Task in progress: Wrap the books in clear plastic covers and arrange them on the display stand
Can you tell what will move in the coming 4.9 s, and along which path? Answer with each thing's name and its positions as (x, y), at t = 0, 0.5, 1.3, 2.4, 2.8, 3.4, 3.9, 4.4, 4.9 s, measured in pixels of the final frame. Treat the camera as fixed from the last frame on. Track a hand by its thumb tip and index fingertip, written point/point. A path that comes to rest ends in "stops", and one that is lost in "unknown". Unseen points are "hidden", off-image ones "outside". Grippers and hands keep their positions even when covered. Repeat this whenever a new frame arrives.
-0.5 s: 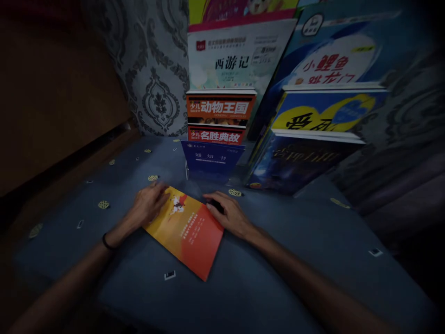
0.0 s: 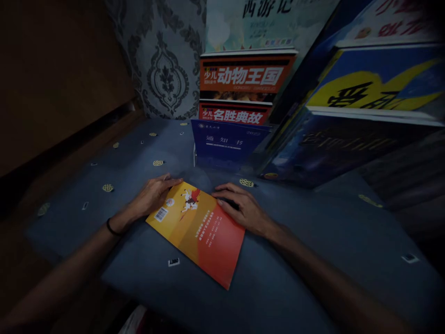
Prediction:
orange and yellow paperback book: (199, 229) (191, 230) (191, 230) (185, 228) (187, 225) (178, 231) (181, 232) (159, 207) (160, 206)
left hand: (171, 185)/(183, 182) (165, 185)/(179, 186) (163, 186)/(177, 186) (223, 293)/(234, 270) (206, 299)/(200, 287) (191, 257)/(199, 236) (210, 220)/(216, 203) (190, 210)/(189, 203) (190, 204)/(186, 197)
right hand: (218, 200)/(209, 196) (199, 212)/(188, 210) (159, 218)/(155, 207) (181, 188)/(174, 181) (193, 182)/(185, 178) (216, 189)/(200, 187) (218, 192)/(202, 190) (219, 206)/(204, 208) (216, 206)/(203, 207)

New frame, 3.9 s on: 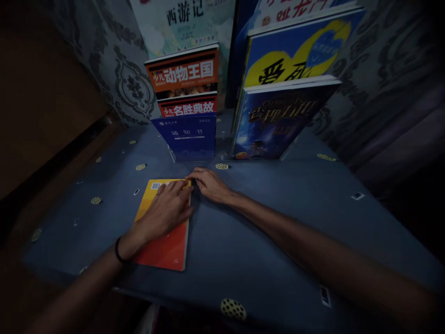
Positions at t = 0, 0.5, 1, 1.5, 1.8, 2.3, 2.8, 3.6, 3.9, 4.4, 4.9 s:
orange and yellow paperback book: (163, 220) (140, 203) (142, 202) (143, 200) (145, 201) (147, 199) (145, 200) (142, 201) stops
left hand: (192, 206)/(195, 190) (172, 201)/(172, 196) (173, 196)/(170, 191) (169, 197)/(174, 189) (174, 198)/(176, 191) (175, 193)/(170, 180) (171, 192)/(170, 178) (171, 193)/(169, 182) stops
right hand: (197, 180)/(183, 182) (199, 192)/(186, 197) (197, 193)/(186, 197) (187, 190)/(182, 196) (187, 190)/(180, 194) (187, 190)/(176, 192) (186, 190)/(175, 194) (185, 190)/(175, 192) (185, 196)/(177, 200) (187, 192)/(177, 195) (188, 193)/(177, 197)

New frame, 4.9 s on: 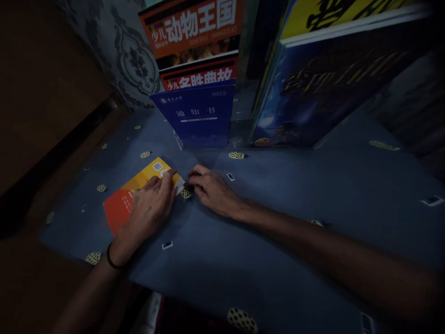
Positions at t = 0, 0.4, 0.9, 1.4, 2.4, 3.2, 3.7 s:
right hand: (194, 185)/(182, 189) (194, 181)/(179, 181) (195, 182)/(178, 182) (195, 181)/(178, 181) (195, 181)/(178, 183) (196, 181)/(177, 181) (192, 188)/(181, 192)

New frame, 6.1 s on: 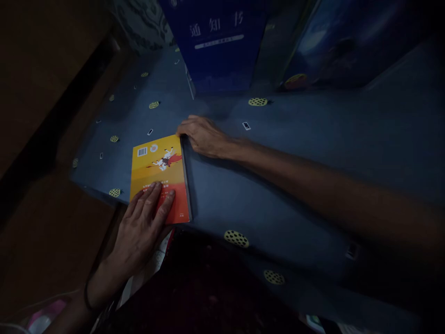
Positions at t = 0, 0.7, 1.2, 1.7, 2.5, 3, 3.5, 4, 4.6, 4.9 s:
orange and yellow paperback book: (160, 178) (160, 143) (160, 142) (160, 141) (162, 140) (163, 139) (162, 141) (162, 141) (158, 141) (159, 145)
left hand: (174, 223)/(174, 190) (171, 178)/(174, 152) (179, 183)/(175, 174) (180, 170)/(181, 157) (178, 165)/(183, 158) (176, 164)/(183, 156) (175, 164)/(179, 157) (179, 175)/(183, 170) (175, 180)/(183, 169) (151, 162)/(155, 151)
right hand: (190, 136)/(176, 143) (195, 148)/(188, 133) (194, 156)/(189, 140) (196, 157)/(187, 142) (198, 162)/(181, 146) (198, 160)/(181, 145) (199, 160)/(182, 146) (198, 162)/(180, 155) (196, 181)/(186, 181) (200, 178)/(184, 180)

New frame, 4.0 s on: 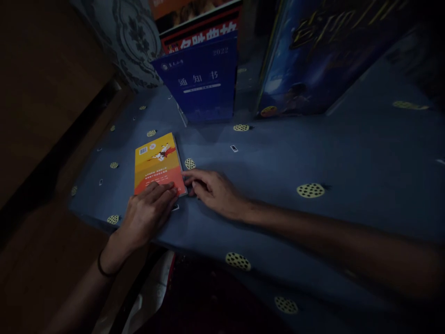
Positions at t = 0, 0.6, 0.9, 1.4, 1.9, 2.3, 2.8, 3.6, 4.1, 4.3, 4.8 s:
orange and yellow paperback book: (159, 167) (156, 168) (157, 170) (156, 173) (159, 173) (159, 176) (188, 186) (195, 217) (190, 229) (184, 193) (185, 144)
left hand: (176, 198)/(180, 193) (172, 203)/(180, 192) (149, 187)/(153, 176) (147, 159)/(147, 151) (147, 158)/(149, 152) (148, 160)/(146, 156) (175, 192)/(175, 178) (183, 249)/(180, 198) (161, 251)/(172, 226) (139, 215)/(144, 216) (136, 132)/(158, 143)
right hand: (193, 184)/(176, 179) (193, 203)/(184, 203) (197, 200)/(181, 202) (161, 182)/(157, 170) (160, 170)/(157, 155) (163, 226)/(156, 200) (193, 216)/(188, 190) (214, 240)/(211, 195) (234, 235)/(222, 213) (214, 205)/(215, 194) (198, 159)/(206, 154)

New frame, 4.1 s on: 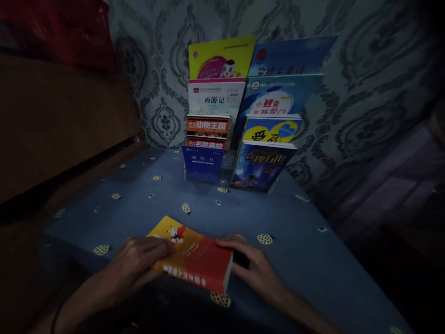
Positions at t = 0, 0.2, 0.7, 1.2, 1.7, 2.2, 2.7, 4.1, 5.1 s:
orange and yellow paperback book: (190, 252) (194, 220) (200, 190) (195, 197) (197, 188) (198, 190) (204, 147) (208, 155) (207, 159)
left hand: (165, 269)/(179, 246) (171, 224)/(165, 231) (182, 178)/(182, 185) (179, 194)/(183, 195) (179, 178)/(180, 186) (180, 181)/(182, 185) (189, 145)/(189, 144) (194, 148)/(191, 150) (191, 153)/(191, 154)
right hand: (221, 260)/(212, 244) (210, 233)/(209, 228) (208, 199)/(208, 199) (209, 209)/(203, 201) (217, 182)/(210, 182) (212, 199)/(210, 197) (218, 159)/(219, 159) (218, 164)/(222, 165) (220, 166)/(222, 169)

